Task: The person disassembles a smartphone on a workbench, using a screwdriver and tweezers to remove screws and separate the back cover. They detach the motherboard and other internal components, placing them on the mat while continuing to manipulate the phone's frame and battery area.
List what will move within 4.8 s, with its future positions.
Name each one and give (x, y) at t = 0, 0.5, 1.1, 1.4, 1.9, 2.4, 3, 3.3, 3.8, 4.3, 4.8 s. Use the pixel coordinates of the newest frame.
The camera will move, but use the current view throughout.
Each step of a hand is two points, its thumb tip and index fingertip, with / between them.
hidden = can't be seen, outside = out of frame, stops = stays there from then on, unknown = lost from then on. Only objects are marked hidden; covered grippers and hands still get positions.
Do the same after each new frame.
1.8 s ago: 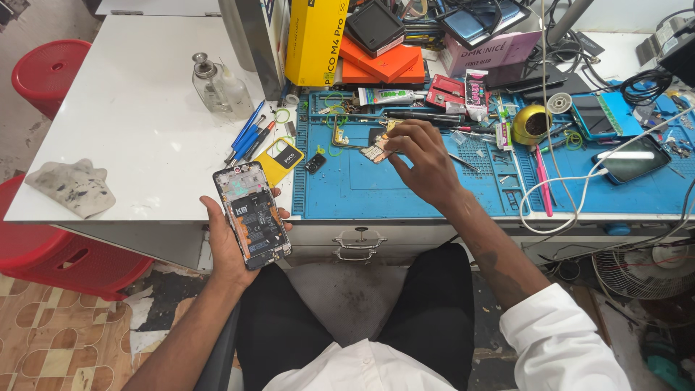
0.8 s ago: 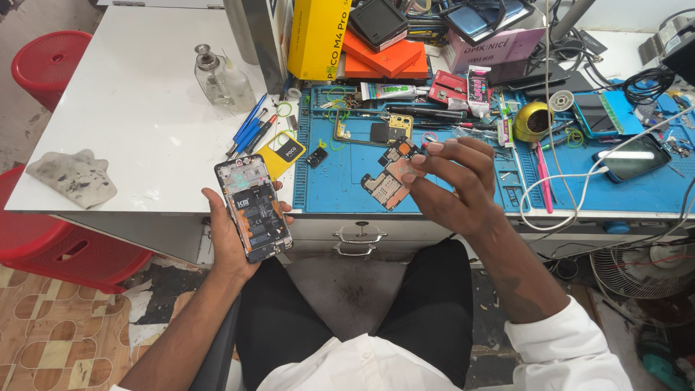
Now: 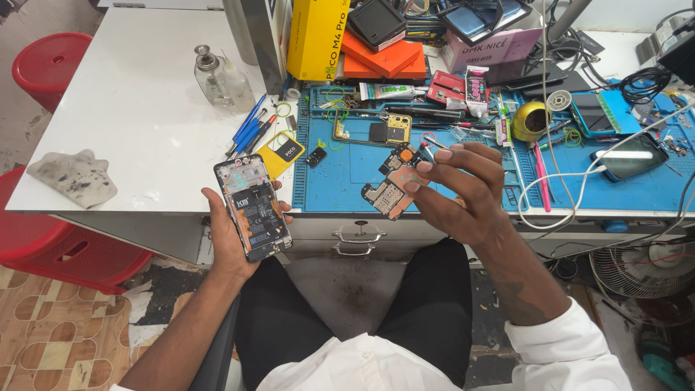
opened smartphone frame with battery: (253, 207) (254, 206) (256, 207) (256, 206) (255, 207) (263, 210) (308, 247) (315, 259) (323, 251) (320, 244) (276, 252)
phone motherboard: (396, 182) (394, 141) (389, 156) (390, 157) (391, 155) (395, 159) (390, 165) (397, 167) stops
black tweezers: (465, 161) (465, 161) (465, 161) (465, 161) (465, 161) (465, 161) (465, 161) (465, 152) (464, 133) (463, 114) (362, 280)
left hand: (201, 191)/(263, 173) (202, 191)/(264, 172) (204, 190)/(266, 173) (204, 191)/(265, 173) (203, 191)/(265, 174) (211, 192)/(277, 177) (256, 233)/(332, 216) (280, 234)/(336, 229) (299, 219)/(343, 222) (295, 215)/(341, 212) (233, 245)/(284, 211)
right hand: (401, 180)/(406, 187) (399, 150)/(409, 139) (396, 162)/(400, 153) (398, 163)/(401, 156) (399, 162)/(401, 154) (399, 159)/(403, 148) (391, 160)/(397, 148) (421, 136)/(426, 130) (454, 157)/(460, 151) (469, 129)/(465, 120) (363, 271)/(367, 258)

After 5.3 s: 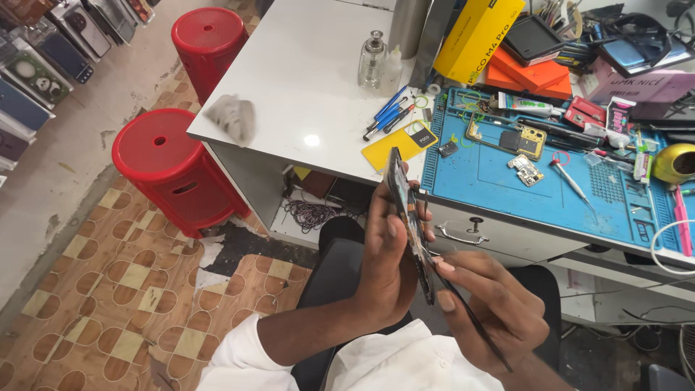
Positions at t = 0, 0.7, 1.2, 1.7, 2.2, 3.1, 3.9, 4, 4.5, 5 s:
opened smartphone frame with battery: (410, 225) (440, 250) (453, 274) (451, 270) (450, 266) (453, 259) (451, 270) (451, 270) (450, 264) (452, 264)
black tweezers: (469, 312) (503, 306) (510, 299) (508, 293) (508, 285) (505, 269) (515, 285) (516, 285) (509, 271) (511, 269)
left hand: (388, 223)/(408, 183) (395, 224)/(465, 216) (416, 232)/(472, 252) (416, 227)/(480, 249) (416, 221)/(476, 251) (420, 213)/(484, 237) (422, 220)/(480, 262) (422, 222)/(480, 260) (422, 215)/(481, 251) (423, 216)/(481, 253)
right hand: (443, 288)/(452, 262) (469, 281)/(492, 266) (468, 278)/(489, 266) (466, 275)/(485, 262) (465, 269)/(481, 253) (475, 251)/(487, 238) (475, 265)/(492, 254) (476, 267)/(492, 256) (470, 265)/(484, 245) (472, 259)/(486, 240)

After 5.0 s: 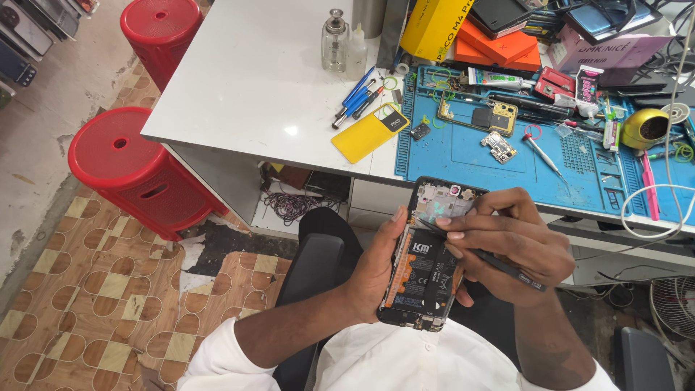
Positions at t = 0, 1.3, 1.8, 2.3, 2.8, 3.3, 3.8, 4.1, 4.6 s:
opened smartphone frame with battery: (428, 254) (417, 235) (394, 220) (389, 217) (381, 216) (380, 214) (374, 211) (374, 206) (392, 217)
black tweezers: (485, 256) (473, 258) (453, 290) (445, 288) (446, 293) (449, 296) (455, 303) (431, 287) (463, 275)
left hand: (396, 207)/(456, 241) (391, 202)/(446, 217) (367, 195)/(405, 180) (369, 204)/(370, 165) (367, 214)/(354, 159) (366, 225)/(346, 157) (372, 229)/(333, 163) (367, 210)/(343, 163) (377, 206)/(369, 162)
right hand: (447, 248)/(459, 229) (438, 243)/(450, 227) (427, 270)/(436, 257) (422, 271)/(428, 256) (426, 275)/(438, 255) (429, 274)/(448, 250) (428, 279)/(467, 239) (410, 269)/(452, 239) (448, 260)/(463, 236)

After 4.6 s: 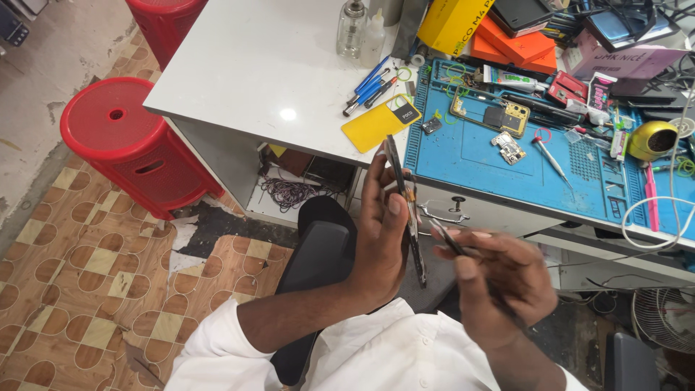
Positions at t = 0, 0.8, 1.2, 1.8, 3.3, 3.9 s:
opened smartphone frame with battery: (407, 211) (427, 223) (428, 224) (425, 224) (392, 213) (395, 230)
black tweezers: (478, 274) (501, 275) (505, 287) (503, 294) (571, 208) (588, 165)
left hand: (395, 199)/(385, 153) (422, 237)/(411, 160) (421, 245)/(409, 157) (421, 249)/(406, 159) (367, 176)/(402, 169) (375, 190)/(412, 198)
right hand: (464, 258)/(480, 235) (474, 262)/(478, 239) (471, 270)/(476, 251) (469, 270)/(473, 250) (551, 195)/(552, 190) (572, 167)/(594, 164)

